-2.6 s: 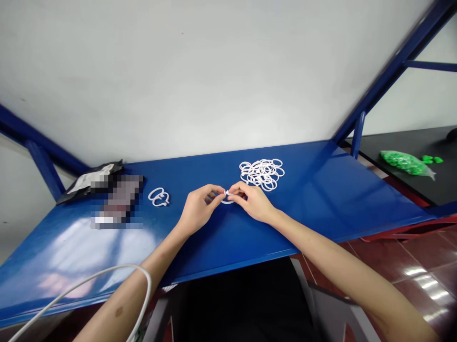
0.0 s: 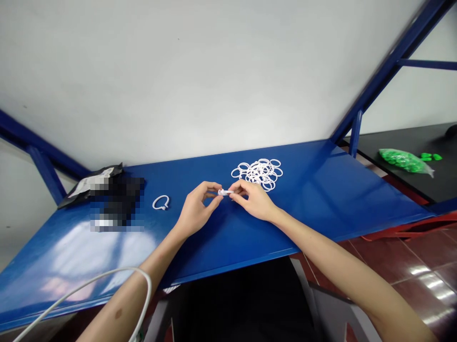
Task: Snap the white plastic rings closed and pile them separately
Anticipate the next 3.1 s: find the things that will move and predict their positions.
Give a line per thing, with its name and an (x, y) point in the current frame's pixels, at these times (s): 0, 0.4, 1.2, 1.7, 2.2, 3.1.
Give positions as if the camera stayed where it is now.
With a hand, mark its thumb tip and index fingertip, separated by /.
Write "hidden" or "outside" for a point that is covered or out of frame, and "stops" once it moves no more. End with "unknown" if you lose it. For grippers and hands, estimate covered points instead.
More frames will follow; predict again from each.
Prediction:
white plastic ring: (224, 193) (226, 195) (226, 199) (228, 202) (231, 192) (257, 162)
white plastic ring: (161, 202) (161, 202) (161, 202) (161, 202) (174, 198) (193, 192)
left hand: (222, 195)/(221, 188) (223, 195)/(223, 195) (225, 199)/(225, 200) (227, 203)/(227, 206) (188, 187)/(180, 180) (187, 196)/(192, 189)
right hand: (230, 194)/(229, 194) (230, 196)/(230, 196) (229, 200)/(224, 200) (229, 203)/(230, 208) (230, 193)/(232, 195) (256, 166)/(254, 165)

